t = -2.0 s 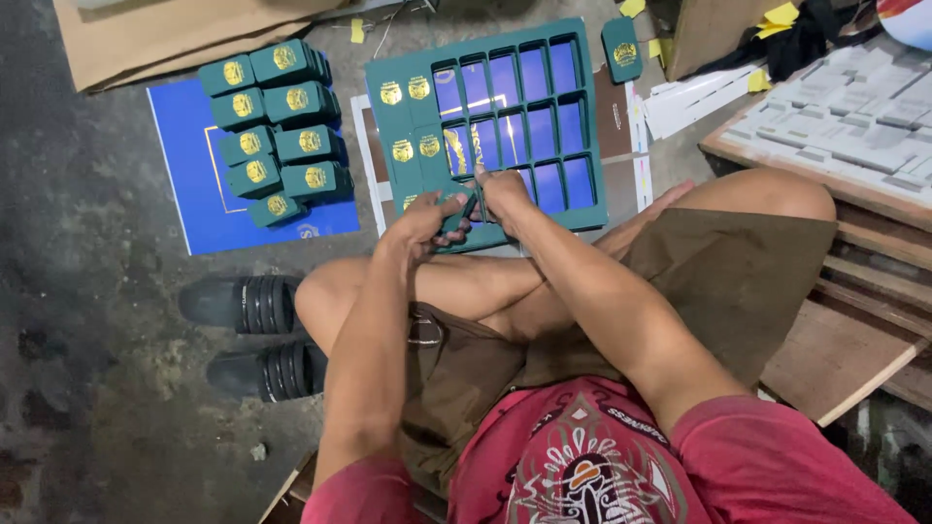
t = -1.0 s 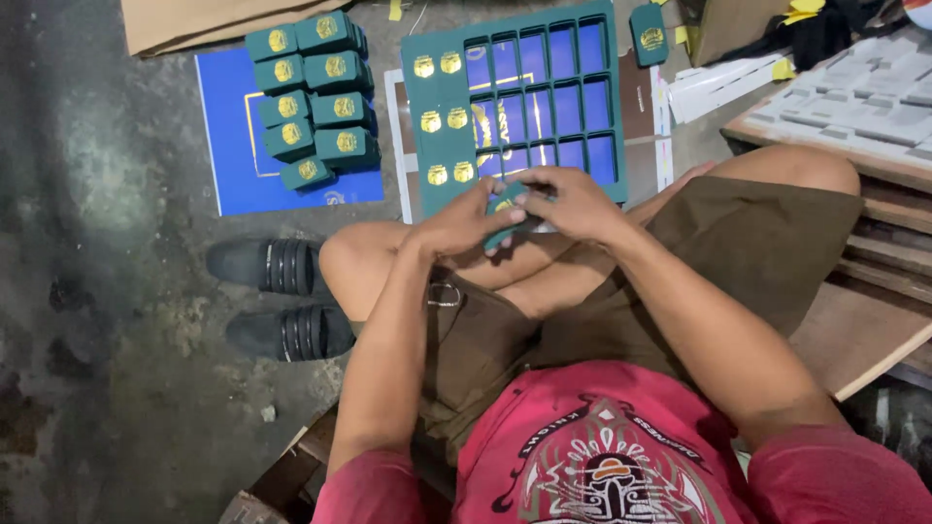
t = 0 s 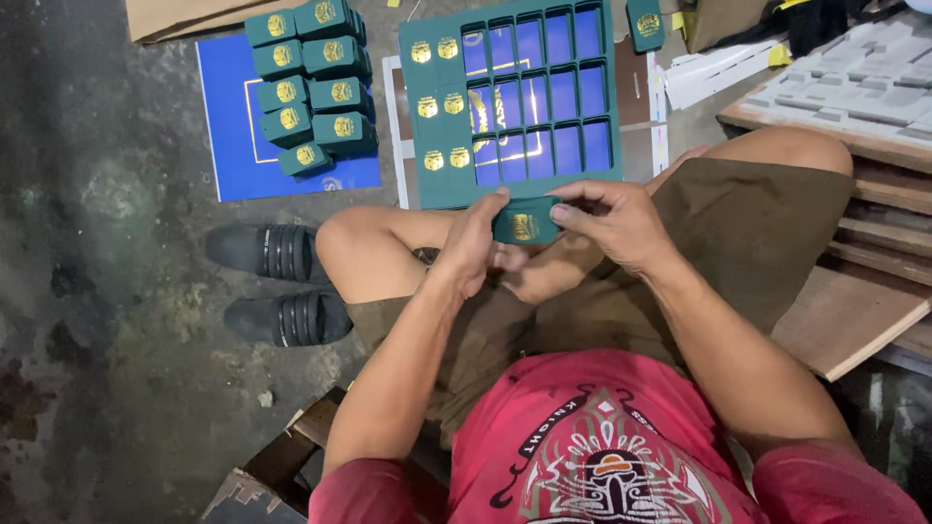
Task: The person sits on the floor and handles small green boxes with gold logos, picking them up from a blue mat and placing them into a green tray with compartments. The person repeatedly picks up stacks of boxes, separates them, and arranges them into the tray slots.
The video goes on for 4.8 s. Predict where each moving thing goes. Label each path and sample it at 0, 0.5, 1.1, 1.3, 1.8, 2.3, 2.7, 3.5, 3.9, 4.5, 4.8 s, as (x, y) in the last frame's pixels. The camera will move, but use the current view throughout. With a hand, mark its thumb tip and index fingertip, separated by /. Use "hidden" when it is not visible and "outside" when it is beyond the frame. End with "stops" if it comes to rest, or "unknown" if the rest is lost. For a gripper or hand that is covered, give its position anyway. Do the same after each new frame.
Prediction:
stack of green tags with gold logo: (526, 221) (534, 244) (531, 249) (529, 251) (535, 231) (535, 215) (523, 229) (537, 241) (531, 248) (529, 255) (525, 258)
left hand: (507, 191)/(502, 192) (511, 205)/(529, 217) (523, 209)/(527, 224) (527, 211)/(530, 222) (495, 196)/(517, 213) (451, 197)/(483, 178) (495, 191)/(492, 194) (501, 205)/(528, 216) (508, 207)/(528, 219) (509, 215)/(532, 228) (510, 218)/(528, 235)
right hand: (553, 215)/(550, 197) (564, 233)/(556, 227) (581, 234)/(569, 229) (583, 234)/(570, 227) (573, 223)/(556, 217) (563, 233)/(554, 200) (551, 245)/(536, 217) (573, 235)/(567, 229) (580, 237)/(573, 231) (584, 240)/(576, 237) (585, 243)/(576, 239)

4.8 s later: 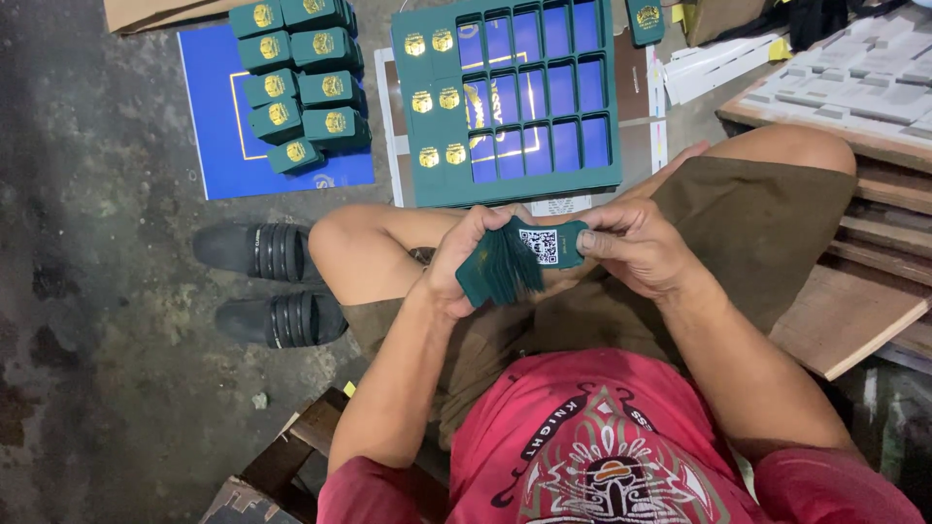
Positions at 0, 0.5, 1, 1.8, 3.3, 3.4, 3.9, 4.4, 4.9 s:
stack of green tags with gold logo: (521, 255) (516, 257) (512, 257) (511, 254) (524, 241) (514, 245) (456, 261) (402, 235) (261, 172)
left hand: (505, 214)/(524, 231) (505, 216)/(523, 233) (508, 213)/(521, 235) (501, 212)/(517, 230) (503, 193)/(513, 204) (513, 207)/(509, 206) (478, 234)/(470, 224) (441, 215)/(426, 198) (254, 184)/(263, 181)
right hand: (582, 238)/(573, 235) (583, 244)/(574, 242) (582, 243)/(566, 235) (582, 236)/(571, 232) (568, 222)/(544, 234) (552, 253)/(539, 234) (521, 263)/(529, 234) (455, 243)/(461, 225) (453, 203)/(434, 161)

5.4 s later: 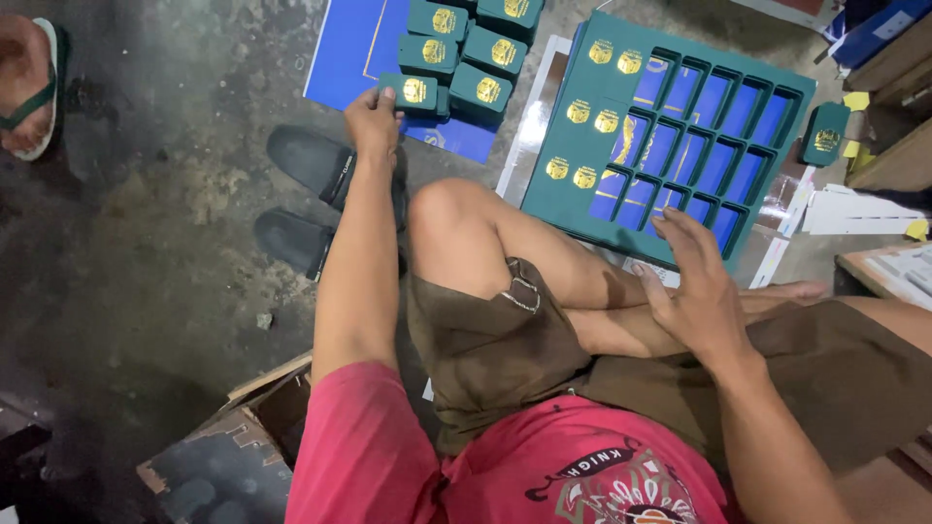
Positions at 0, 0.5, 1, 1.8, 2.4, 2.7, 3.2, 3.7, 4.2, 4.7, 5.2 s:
stack of green tags with gold logo: (409, 93) (416, 97) (419, 107) (432, 109) stops
stack of green tags with gold logo: (626, 71) (626, 71) (626, 71) (626, 71) (626, 71) (626, 71) (626, 71) (644, 86) (641, 88) stops
green die-cut grid tray: (668, 144) (668, 144) (668, 144) (668, 144) (668, 144) (668, 144) (668, 144) (689, 154) (687, 152) (683, 157) (678, 161)
left hand: (387, 93)/(392, 90) (417, 109)/(371, 87) (444, 121)/(377, 86) (497, 137)/(479, 118) (579, 78)/(573, 68) (582, 78)/(582, 76) (611, 70)/(618, 43) (593, 93)/(619, 52) (591, 86)/(615, 46) (596, 89)/(617, 44) (594, 93)/(614, 44)
right hand: (642, 270)/(658, 219) (643, 271)/(656, 223) (640, 275)/(648, 228) (699, 228)/(714, 189) (636, 96)/(649, 79) (642, 90)/(649, 60) (649, 98)/(649, 80) (653, 76)/(648, 83) (656, 76)/(656, 86) (663, 46)/(669, 71) (664, 58)/(647, 68)

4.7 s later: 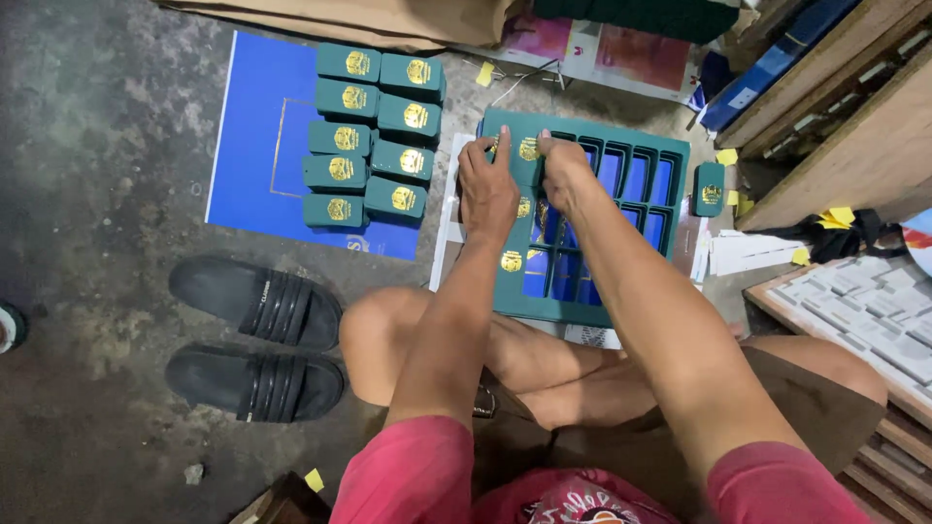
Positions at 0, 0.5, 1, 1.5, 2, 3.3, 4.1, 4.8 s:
stack of green tags with gold logo: (527, 156) (529, 154) (535, 152) (520, 148) (512, 134) (629, 394) (706, 437) (654, 402)
left hand: (492, 166)/(504, 127) (492, 168)/(502, 125) (518, 149)/(511, 148) (514, 138)/(499, 138) (504, 118)/(492, 120) (549, 303)/(549, 302) (600, 343)/(604, 359) (599, 339)/(609, 344)
right hand: (545, 125)/(553, 141) (547, 130)/(534, 138) (533, 131)/(521, 139) (536, 116)/(526, 135) (541, 112)/(537, 124) (611, 390)/(617, 360) (672, 384)/(654, 396) (642, 348)/(624, 313)

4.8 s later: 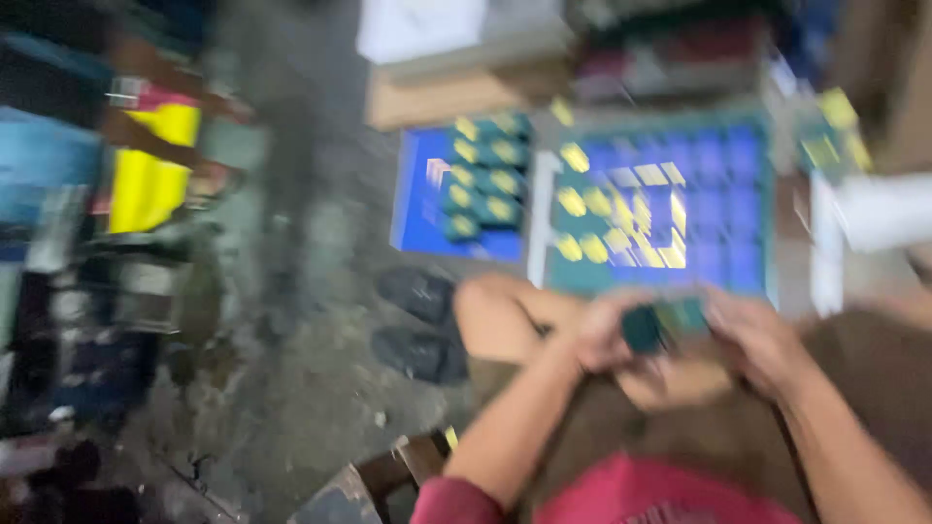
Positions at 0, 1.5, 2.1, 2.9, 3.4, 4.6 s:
stack of green tags with gold logo: (663, 322) (663, 324) (654, 324) (648, 335) (641, 343) (632, 346)
left hand: (646, 299)/(662, 307) (646, 310)/(651, 300) (629, 284)/(637, 290) (629, 298)/(636, 314) (631, 309)/(642, 323) (637, 312)/(635, 327)
right hand: (714, 318)/(698, 291) (708, 300)/(682, 305) (667, 334)/(667, 304) (674, 338)/(670, 332) (683, 340)/(681, 341) (688, 343)/(683, 345)

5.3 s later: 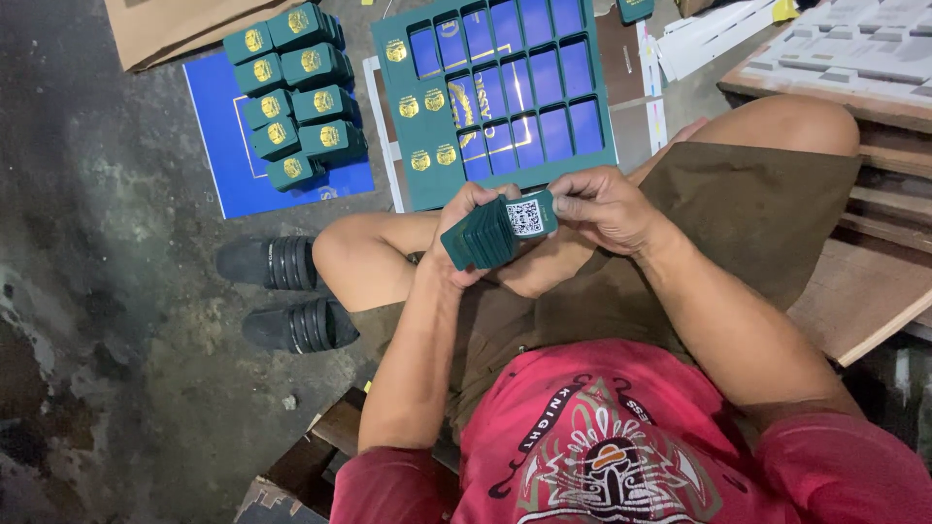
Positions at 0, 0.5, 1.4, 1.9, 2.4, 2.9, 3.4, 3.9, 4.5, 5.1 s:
stack of green tags with gold logo: (498, 229) (513, 213) (469, 220) (283, 180) (301, 173) (297, 171) (299, 167) (289, 173) stops
stack of green tags with gold logo: (435, 108) (435, 108) (435, 108) (435, 108) (435, 108) (435, 108) (435, 108) (435, 108) (435, 108) (462, 113)
green die-cut grid tray: (494, 93) (494, 93) (494, 93) (494, 93) (494, 93) (494, 93) (494, 93) (494, 93) (494, 93) (515, 79)
left hand: (491, 192)/(493, 209) (483, 167)/(487, 161) (450, 220)/(453, 216) (271, 189)/(278, 185) (283, 180)/(291, 179) (337, 171)/(263, 179) (330, 174)/(264, 175) (393, 156)/(368, 127) (427, 131)/(429, 130) (501, 151)/(426, 89)
right hand: (550, 205)/(541, 206) (547, 195)/(525, 201) (465, 253)/(456, 217) (497, 223)/(476, 159) (498, 223)/(477, 166) (502, 221)/(479, 167) (502, 222)/(482, 168) (500, 144)/(494, 107) (463, 116)/(468, 86) (465, 106)/(488, 88)

